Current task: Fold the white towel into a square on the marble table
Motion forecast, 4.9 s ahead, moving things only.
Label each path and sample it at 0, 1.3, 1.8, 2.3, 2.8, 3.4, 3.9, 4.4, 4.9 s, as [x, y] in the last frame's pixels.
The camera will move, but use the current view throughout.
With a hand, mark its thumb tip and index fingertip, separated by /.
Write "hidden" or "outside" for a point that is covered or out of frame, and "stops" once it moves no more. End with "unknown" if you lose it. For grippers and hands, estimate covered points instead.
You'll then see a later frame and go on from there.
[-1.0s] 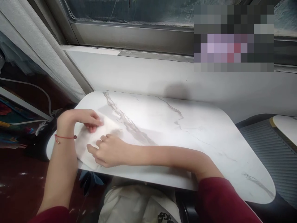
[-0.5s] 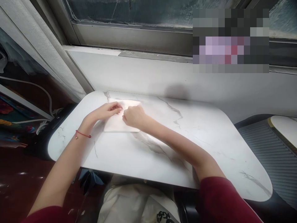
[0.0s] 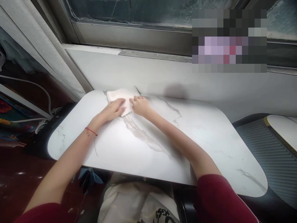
folded white towel: [124, 102] [152, 129] [159, 102] [158, 102] [158, 102] [162, 105] [190, 149] [232, 159] [205, 115]
left hand: [125, 108]/[126, 101] [150, 123]/[152, 119] [158, 104]/[159, 97] [158, 103]/[160, 97] [158, 103]/[159, 97] [160, 106]/[161, 100] [190, 151]/[186, 141] [232, 172]/[231, 152] [206, 122]/[203, 110]
right hand: [134, 105]/[131, 101] [151, 130]/[153, 122] [163, 104]/[159, 98] [163, 103]/[159, 99] [162, 103]/[158, 99] [167, 109]/[163, 103] [200, 153]/[196, 146] [235, 164]/[239, 151] [207, 117]/[209, 109]

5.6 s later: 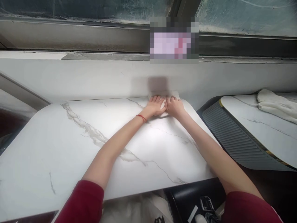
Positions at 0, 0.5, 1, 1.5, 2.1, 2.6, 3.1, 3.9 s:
folded white towel: [164, 103] [164, 106] [159, 146] [152, 132] [136, 108] [134, 108] [134, 109] [134, 162]
left hand: [165, 107]/[163, 99] [163, 110]/[162, 101] [157, 154]/[158, 138] [149, 140]/[149, 124] [133, 113]/[133, 102] [133, 112]/[132, 102] [132, 112]/[132, 102] [128, 162]/[124, 154]
right hand: [165, 102]/[167, 97] [165, 105]/[167, 98] [162, 146]/[165, 136] [154, 134]/[158, 132] [135, 109]/[141, 104] [133, 108]/[139, 102] [133, 108]/[139, 101] [133, 161]/[136, 148]

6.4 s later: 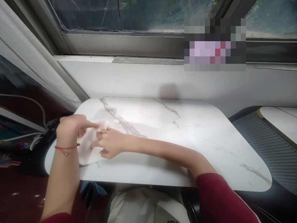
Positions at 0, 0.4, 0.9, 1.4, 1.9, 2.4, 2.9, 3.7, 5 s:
folded white towel: [94, 142] [88, 123] [117, 109] [125, 162] [135, 139] [142, 118] [139, 109] [156, 131] [160, 155]
left hand: [100, 127]/[87, 129] [96, 111]/[88, 115] [115, 110]/[114, 108] [130, 145]/[124, 147] [136, 127]/[132, 130] [136, 123]/[137, 114] [137, 117]/[136, 108] [147, 135]/[149, 129] [155, 152]/[152, 148]
right hand: [101, 151]/[91, 146] [96, 131]/[90, 126] [127, 117]/[120, 113] [137, 163]/[127, 158] [142, 142]/[135, 139] [146, 123]/[140, 117] [147, 109]/[141, 107] [168, 133]/[167, 136] [158, 169]/[166, 158]

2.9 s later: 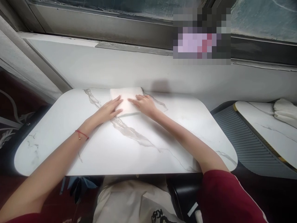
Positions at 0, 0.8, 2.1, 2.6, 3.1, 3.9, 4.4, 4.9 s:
folded white towel: [126, 102] [142, 124] [145, 147] [151, 122] [163, 102] [177, 126] [207, 150] [212, 140]
left hand: [123, 110]/[124, 101] [133, 128]/[136, 122] [140, 144]/[138, 140] [148, 125]/[147, 121] [161, 105]/[162, 98] [177, 130]/[178, 121] [208, 160]/[206, 146] [214, 148]/[211, 136]
right hand: [134, 102]/[129, 100] [154, 125]/[153, 129] [143, 160]/[151, 149] [157, 127]/[157, 117] [167, 105]/[167, 96] [184, 123]/[180, 123] [216, 155]/[209, 147] [221, 145]/[213, 136]

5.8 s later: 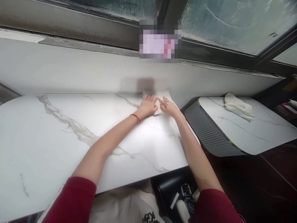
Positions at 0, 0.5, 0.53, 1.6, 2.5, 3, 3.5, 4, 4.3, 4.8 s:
folded white towel: [158, 103] [157, 105] [157, 106] [144, 134] [123, 105] [124, 105] [115, 134] [90, 155] [94, 130] [87, 110]
left hand: [155, 105]/[156, 99] [155, 108]/[156, 100] [154, 110]/[155, 101] [149, 141]/[143, 126] [125, 109]/[122, 98] [121, 110]/[122, 99] [105, 136]/[105, 128] [96, 135]/[86, 137] [90, 122]/[89, 120] [82, 117]/[83, 109]
right hand: [162, 105]/[158, 98] [161, 106]/[158, 101] [161, 107]/[158, 102] [148, 131]/[144, 122] [125, 102]/[125, 95] [125, 103]/[125, 95] [119, 133]/[117, 129] [106, 162]/[102, 156] [108, 137]/[100, 135] [102, 118]/[92, 114]

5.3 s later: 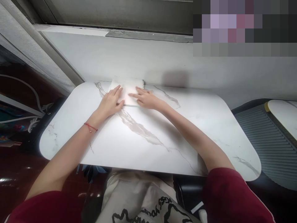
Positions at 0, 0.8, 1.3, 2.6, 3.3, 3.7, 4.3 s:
folded white towel: [127, 92] [107, 142] [81, 123] [118, 128] [133, 121] [139, 102] [145, 92]
left hand: [124, 100]/[124, 90] [115, 128]/[108, 124] [82, 108]/[71, 104] [124, 117]/[120, 118] [133, 110]/[134, 112] [135, 106]/[139, 97] [142, 96]/[146, 87]
right hand: [139, 100]/[129, 95] [121, 159]/[120, 155] [86, 139]/[77, 135] [129, 141]/[118, 128] [134, 126]/[130, 123] [139, 106]/[135, 104] [147, 95]/[143, 88]

